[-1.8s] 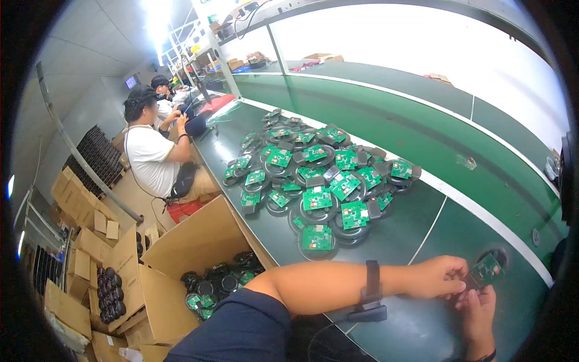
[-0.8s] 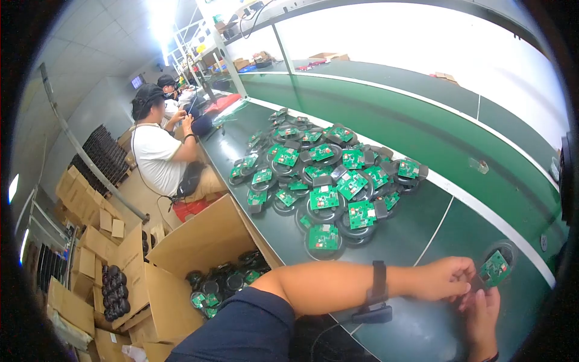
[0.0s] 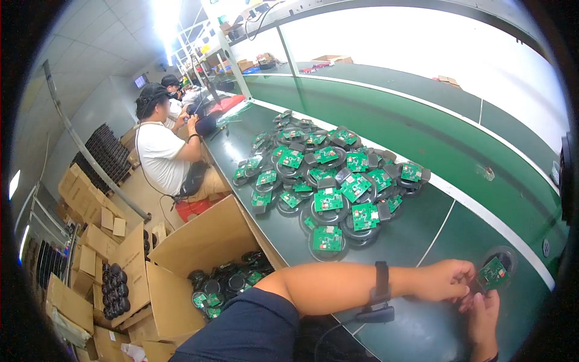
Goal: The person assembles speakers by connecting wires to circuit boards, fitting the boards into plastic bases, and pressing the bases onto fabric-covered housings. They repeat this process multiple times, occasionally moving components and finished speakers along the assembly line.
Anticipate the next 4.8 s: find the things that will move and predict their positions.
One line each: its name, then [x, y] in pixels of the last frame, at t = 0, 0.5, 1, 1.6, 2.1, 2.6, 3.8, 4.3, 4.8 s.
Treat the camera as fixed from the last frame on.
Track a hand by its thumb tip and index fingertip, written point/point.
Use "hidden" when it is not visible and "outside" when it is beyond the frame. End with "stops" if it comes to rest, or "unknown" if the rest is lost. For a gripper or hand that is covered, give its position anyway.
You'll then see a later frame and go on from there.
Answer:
round plastic speaker base with green circuit board: [494, 271] [494, 270] [493, 269] [494, 270] [494, 270] [494, 270] [490, 280] [491, 279] [460, 319]
right hand: [477, 294]/[478, 278] [476, 294]/[478, 278] [476, 294]/[477, 279] [475, 295]/[477, 280] [476, 295]/[477, 282] [475, 295]/[477, 281] [473, 297]/[476, 282] [473, 296]/[478, 278] [474, 294]/[480, 291]

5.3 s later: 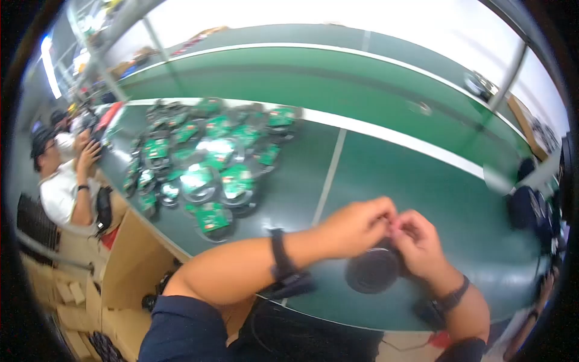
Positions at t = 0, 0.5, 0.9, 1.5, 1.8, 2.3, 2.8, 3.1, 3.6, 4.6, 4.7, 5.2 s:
round plastic speaker base with green circuit board: [374, 269] [383, 251] [395, 212] [405, 202] [402, 209] [395, 208] [391, 221] [391, 222] [388, 231] [383, 229] stops
small dark gray button disc: [374, 271] [386, 253] [392, 241] [402, 219] [406, 208] [396, 207] [393, 221] [394, 222] [391, 231] [418, 168] [424, 152] [426, 145]
left hand: [386, 225]/[391, 222] [384, 231]/[385, 227] [378, 208]/[386, 203] [381, 208]/[394, 191] [381, 222]/[399, 205] [387, 222]/[392, 192] [389, 209]/[386, 205] [391, 218]/[387, 211] [389, 219]/[388, 210] [390, 207]/[394, 189] [387, 204]/[382, 200] [385, 203]/[372, 209]
right hand: [393, 233]/[393, 228] [406, 221]/[408, 210] [414, 217]/[415, 191] [415, 215]/[421, 180] [417, 218]/[424, 180] [398, 238]/[411, 183] [385, 254]/[406, 188] [387, 251]/[405, 192] [386, 252]/[403, 194] [433, 172]/[430, 172] [436, 155]/[434, 156] [438, 144]/[439, 147]

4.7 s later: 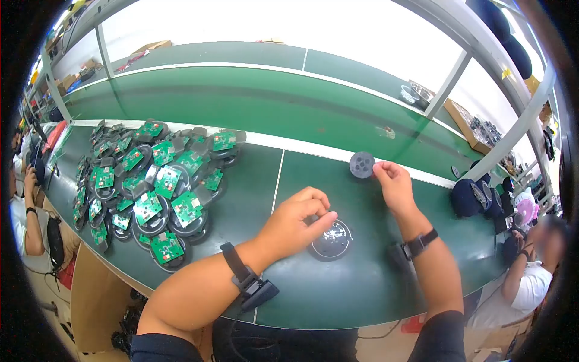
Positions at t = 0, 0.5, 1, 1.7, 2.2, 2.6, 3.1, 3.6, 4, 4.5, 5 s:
round plastic speaker base with green circuit board: [224, 144] [224, 144] [224, 144] [227, 139] [326, 161] [311, 177] [333, 194] [332, 204] stops
small dark gray button disc: hidden hidden hidden hidden hidden [311, 178] [334, 195] [333, 207] stops
left hand: [333, 217]/[327, 214] [331, 216]/[319, 223] [325, 206]/[311, 216] [312, 191]/[307, 195] [300, 178]/[298, 170] [304, 185]/[291, 155] [328, 210]/[329, 182] [325, 203]/[331, 188] [321, 200]/[325, 200] stops
right hand: [374, 166]/[372, 167] [375, 155]/[375, 158] [363, 134]/[366, 137] [240, 137]/[239, 136] [349, 173]/[350, 161] [353, 202]/[352, 192] [341, 206]/[345, 183] [345, 201]/[352, 196] [345, 201]/[349, 198] [340, 209]/[337, 189] [341, 210]/[341, 192]

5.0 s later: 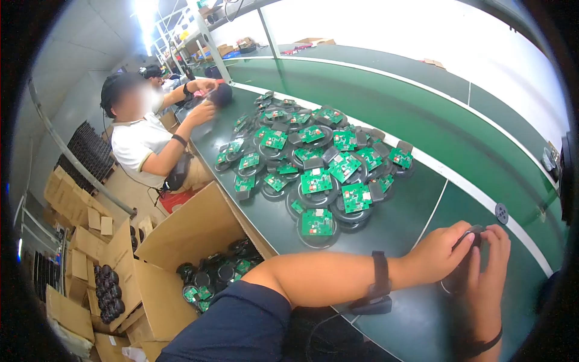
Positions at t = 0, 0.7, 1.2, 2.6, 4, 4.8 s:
round plastic speaker base with green circuit board: [471, 243] [470, 249] [472, 248] [458, 221] [460, 227] [462, 228]
small dark gray button disc: [471, 245] [467, 252] [468, 251] [525, 223] [516, 235] [513, 228]
left hand: [470, 238]/[469, 236] [468, 238]/[469, 237] [470, 236]/[470, 233] [450, 199]/[454, 207] [455, 205]/[457, 215] [457, 206]/[460, 213]
right hand: [478, 253]/[485, 235] [475, 248]/[481, 245] [475, 249]/[483, 242] [528, 233]/[531, 230] [523, 236]/[529, 231] [513, 241]/[525, 227]

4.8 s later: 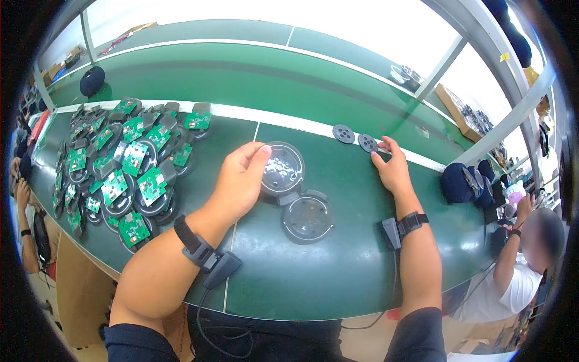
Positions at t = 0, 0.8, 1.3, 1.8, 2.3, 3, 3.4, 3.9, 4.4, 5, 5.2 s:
round plastic speaker base with green circuit board: [307, 217] [307, 217] [307, 217] [307, 214] [271, 156] [258, 149] [269, 141] [276, 140] stops
round plastic speaker base with green circuit board: [281, 168] [284, 168] [311, 162] [321, 158] [314, 161] [319, 161] [314, 160] [310, 156] stops
round plastic speaker base with green circuit board: [197, 122] [197, 122] [197, 122] [197, 122] [197, 122] [197, 122] [197, 122] [196, 122] [202, 123] [213, 122] [218, 124]
left hand: [268, 147]/[277, 153] [267, 150]/[274, 148] [286, 164]/[285, 150] [297, 239]/[324, 188] [257, 163]/[269, 151] [261, 161]/[250, 146] [272, 174]/[269, 145] [243, 144]/[229, 115] [238, 143]/[223, 119] [233, 141]/[217, 117] [236, 146]/[221, 119]
right hand: [373, 155]/[383, 138] [373, 150]/[382, 137] [332, 166]/[329, 151] [340, 166]/[340, 157] [323, 183]/[326, 165] [322, 184]/[326, 162] [318, 188]/[322, 173] [315, 191]/[317, 168] [318, 186]/[321, 170] [316, 196]/[318, 186] [309, 209]/[313, 202]

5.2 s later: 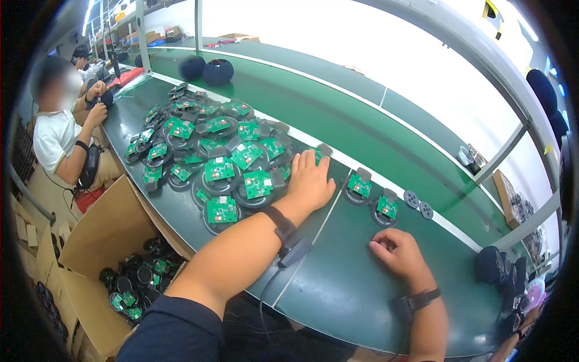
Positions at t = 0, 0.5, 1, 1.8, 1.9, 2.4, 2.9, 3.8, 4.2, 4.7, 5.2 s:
round plastic speaker base with green circuit board: [318, 157] [338, 161] [372, 223] [349, 201] [336, 181] [340, 186] [344, 191] [349, 197] [349, 198] [372, 235] [392, 251]
small dark gray button disc: hidden hidden [376, 224] [392, 232] [401, 211] [438, 230] [440, 226] [439, 218] stops
left hand: [331, 181]/[326, 156] [348, 166]/[339, 146] [374, 205]/[388, 204] [341, 174]/[352, 176] [326, 157]/[339, 158] [335, 163]/[345, 161] [341, 168]/[351, 168] [349, 174]/[362, 175] [350, 176]/[362, 178] [375, 222]/[372, 230] [373, 256]/[380, 246]
right hand: [373, 248]/[377, 244] [374, 246]/[378, 242] [375, 239]/[386, 219] [389, 238]/[392, 232] [409, 227]/[412, 221] [438, 238]/[441, 239] [441, 233]/[451, 230] [437, 225]/[449, 218] [437, 226]/[447, 220] [380, 247]/[386, 221] [404, 254]/[405, 238]

